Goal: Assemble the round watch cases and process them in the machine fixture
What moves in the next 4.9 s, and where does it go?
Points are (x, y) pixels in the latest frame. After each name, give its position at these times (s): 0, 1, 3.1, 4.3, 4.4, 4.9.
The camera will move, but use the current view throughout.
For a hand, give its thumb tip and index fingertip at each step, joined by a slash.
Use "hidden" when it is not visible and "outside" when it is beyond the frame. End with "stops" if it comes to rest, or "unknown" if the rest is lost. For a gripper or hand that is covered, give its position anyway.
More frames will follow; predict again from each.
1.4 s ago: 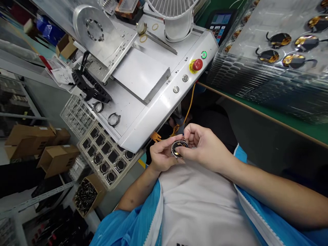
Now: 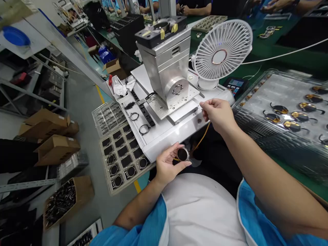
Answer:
silver round watch case: (160, 29) (160, 29) (160, 29) (239, 115) (236, 118) (212, 123)
silver round watch case: hidden hidden (137, 165) (158, 42) (159, 44) (138, 27)
left hand: (190, 165)/(178, 143) (191, 160)/(182, 141) (139, 162)/(141, 157) (167, 26)/(164, 30) (174, 32)/(166, 30) (178, 61)/(164, 29)
right hand: (196, 104)/(204, 109) (186, 152)/(191, 158) unknown

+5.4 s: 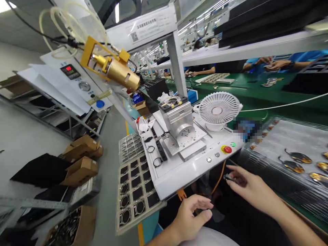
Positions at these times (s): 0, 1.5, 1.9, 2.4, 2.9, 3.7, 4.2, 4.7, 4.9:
silver round watch case: (227, 177) (218, 219) (214, 221) (198, 201) (198, 212) (214, 216) (210, 214) (200, 202) (200, 203)
round black display with gold flex cable: (293, 166) hidden (211, 202) (203, 185) (193, 191) (213, 188) (214, 189) (203, 201) (201, 202)
left hand: (212, 212)/(211, 201) outside/(218, 202) outside/(213, 199) (194, 206)/(200, 187) (201, 225)/(194, 187) (222, 238)/(212, 192) (215, 232)/(207, 191) (202, 217)/(197, 189) (202, 220)/(196, 191)

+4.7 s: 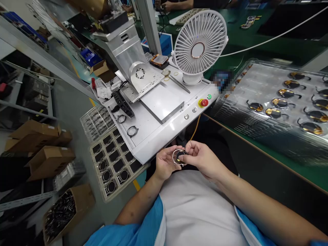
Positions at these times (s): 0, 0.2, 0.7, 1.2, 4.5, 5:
silver round watch case: hidden hidden hidden hidden (121, 181) (115, 162)
left hand: (181, 169)/(176, 147) (181, 170)/(174, 149) (181, 170)/(173, 150) (182, 167)/(173, 150) (132, 188)/(129, 183) (124, 163)/(122, 166)

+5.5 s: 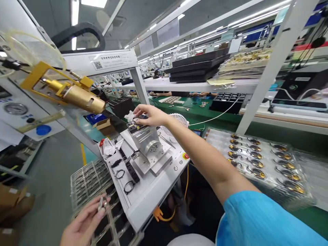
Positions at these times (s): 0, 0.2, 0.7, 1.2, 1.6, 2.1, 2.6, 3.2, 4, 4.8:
silver round watch case: (137, 122) (154, 132) (198, 183) (197, 180) (192, 168) (192, 168) (193, 203) (185, 216) (184, 225) (167, 212)
silver round watch case: (102, 204) (114, 154) (140, 123) (139, 126) (130, 119) stops
round black display with gold flex cable: hidden (221, 159) (221, 159) (221, 159) (221, 159) (221, 159) (221, 159) (223, 155) (182, 195) (166, 189)
left hand: (103, 211)/(106, 207) (114, 158)/(116, 157) (143, 120)/(142, 129) (147, 138)/(142, 125) (146, 145)/(140, 128) unknown
right hand: (138, 123)/(134, 117) (154, 139)/(155, 130) (198, 185)/(195, 179) (197, 183)/(196, 179) (190, 170)/(191, 155) (191, 171)/(190, 155) (193, 222)/(193, 195) (220, 160)/(221, 157) (184, 193)/(180, 186) (172, 177)/(175, 179)

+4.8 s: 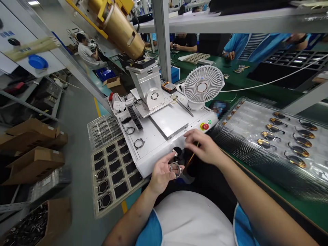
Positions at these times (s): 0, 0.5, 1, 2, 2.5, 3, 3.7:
silver round watch case: (175, 170) (181, 182) (190, 181) (180, 172) (181, 173) (181, 174) (174, 167)
round black display with gold flex cable: (177, 152) (174, 157) (191, 158) (182, 172) (182, 173) (181, 174) (174, 167)
left hand: (176, 177)/(176, 154) (188, 195)/(174, 158) (195, 197)/(191, 164) (183, 186)/(177, 164) (184, 186)/(177, 166) (185, 186)/(177, 167) (182, 176)/(172, 158)
right hand: (185, 142)/(187, 145) (185, 140)/(189, 144) (189, 156)/(188, 156) (178, 173)/(188, 170) (179, 172)/(187, 167) (178, 173)/(187, 176) (181, 128)/(189, 135)

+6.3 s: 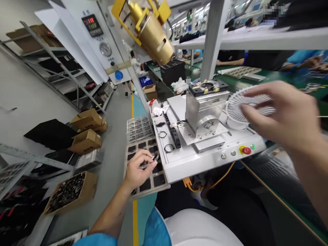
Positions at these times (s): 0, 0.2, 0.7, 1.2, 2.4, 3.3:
silver round watch case: (207, 86) (209, 84) (227, 67) (279, 143) (244, 161) (223, 195)
silver round watch case: (155, 157) (161, 154) (201, 81) (211, 84) (218, 83) (218, 83)
left hand: (153, 162)/(152, 165) (161, 155)/(156, 162) (199, 80)/(196, 91) (214, 85)/(209, 90) (202, 128)/(201, 104) (228, 206)/(223, 188)

